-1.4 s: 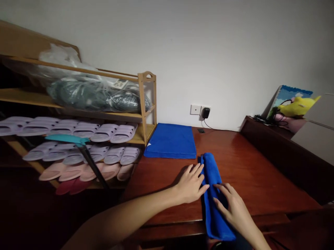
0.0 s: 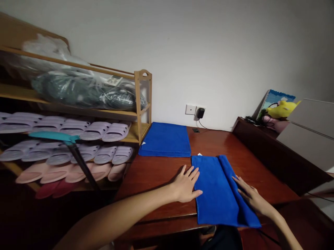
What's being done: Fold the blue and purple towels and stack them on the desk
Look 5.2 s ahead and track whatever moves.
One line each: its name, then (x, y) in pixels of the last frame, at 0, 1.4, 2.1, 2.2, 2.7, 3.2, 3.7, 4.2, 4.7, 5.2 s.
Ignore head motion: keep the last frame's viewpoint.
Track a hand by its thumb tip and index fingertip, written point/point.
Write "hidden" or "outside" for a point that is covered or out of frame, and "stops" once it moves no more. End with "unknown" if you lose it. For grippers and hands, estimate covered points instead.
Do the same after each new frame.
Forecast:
blue towel: (220, 192) (191, 195) (193, 195) (191, 194) (190, 193) (184, 189) (176, 178) (178, 178) stops
left hand: (204, 192)/(201, 173) (172, 181)/(174, 164) (170, 166)/(171, 163) (170, 165)/(170, 162) (168, 160)/(163, 163) unknown
right hand: (238, 189)/(233, 178) (206, 178)/(205, 166) (223, 169)/(221, 163) (220, 164)/(219, 161) (217, 160)/(218, 161) (212, 153)/(213, 153) (204, 147)/(205, 145) (222, 208)/(217, 200) (222, 216)/(217, 193) (203, 175)/(203, 162)

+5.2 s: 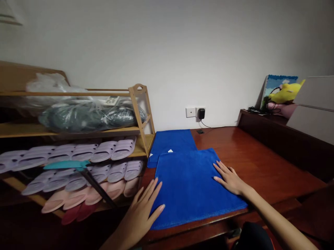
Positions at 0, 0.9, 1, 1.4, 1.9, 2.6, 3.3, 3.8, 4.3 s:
blue towel: (192, 186) (197, 183) (197, 182) (192, 186) (199, 185) (213, 182) (222, 186) (218, 186) (216, 183)
left hand: (161, 207)/(163, 184) (132, 232)/(142, 214) (133, 221)/(144, 209) (168, 212)/(171, 190) (168, 213)/(171, 190) (168, 211)/(172, 189) (162, 219)/(168, 195) (160, 157)/(160, 157) (163, 157)/(160, 159)

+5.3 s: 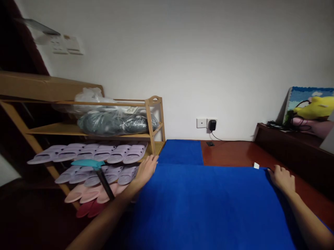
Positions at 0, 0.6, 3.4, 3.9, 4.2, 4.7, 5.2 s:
blue towel: (209, 206) (213, 208) (220, 202) (225, 202) (227, 202) (232, 200) (248, 188)
left hand: (159, 163)/(160, 160) (162, 195)/(163, 178) (221, 165)/(219, 162) (222, 157)/(220, 159) (221, 150)/(217, 152) (208, 136)/(205, 136) (199, 135)/(199, 130)
right hand: (269, 168)/(273, 168) (274, 189)/(271, 178) outside/(243, 241) outside/(240, 249) outside (306, 214)/(309, 199) outside

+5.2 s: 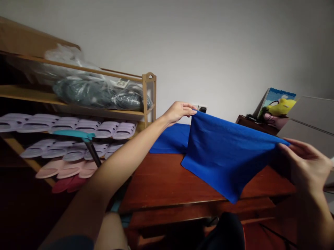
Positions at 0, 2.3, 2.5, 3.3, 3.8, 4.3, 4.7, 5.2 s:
blue towel: (227, 153) (210, 165) (195, 185) (187, 186) (188, 178) (187, 174) stops
left hand: (196, 114)/(197, 111) (146, 111)/(146, 112) (150, 125)/(148, 124) (167, 145)/(163, 146) (167, 137)/(164, 139) (168, 132)/(167, 132) (173, 138)/(175, 134) (179, 149)/(178, 141)

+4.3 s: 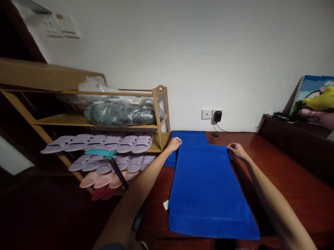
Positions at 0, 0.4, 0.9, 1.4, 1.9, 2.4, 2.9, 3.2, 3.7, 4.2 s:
blue towel: (208, 188) (205, 188) (206, 189) (205, 186) (204, 190) (206, 189) (203, 188) (202, 186) (207, 197) (208, 195)
left hand: (183, 141)/(182, 141) (189, 148)/(190, 142) (196, 161)/(195, 151) (185, 219)/(192, 191) (169, 218)/(177, 209) (165, 210)/(172, 206) (187, 150)/(185, 143) (189, 152)/(185, 146) (190, 163)/(186, 154) (184, 159)/(185, 158)
right hand: (226, 146)/(229, 149) (217, 148)/(218, 145) (210, 160)/(212, 151) (219, 217)/(213, 191) (243, 226)/(233, 205) (260, 230)/(251, 213) (224, 150)/(223, 147) (216, 154)/(217, 149) (222, 164)/(222, 157) (231, 164)/(231, 163)

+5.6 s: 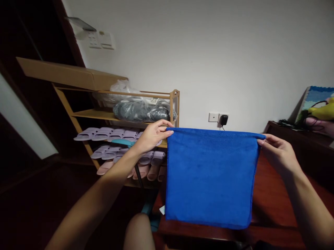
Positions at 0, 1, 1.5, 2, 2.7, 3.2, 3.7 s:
blue towel: (210, 177) (206, 192) (206, 188) (207, 184) (199, 177) (199, 180) (203, 176)
left hand: (175, 132)/(173, 128) (158, 161)/(160, 161) unknown
right hand: (258, 141)/(256, 138) (264, 169)/(264, 164) unknown

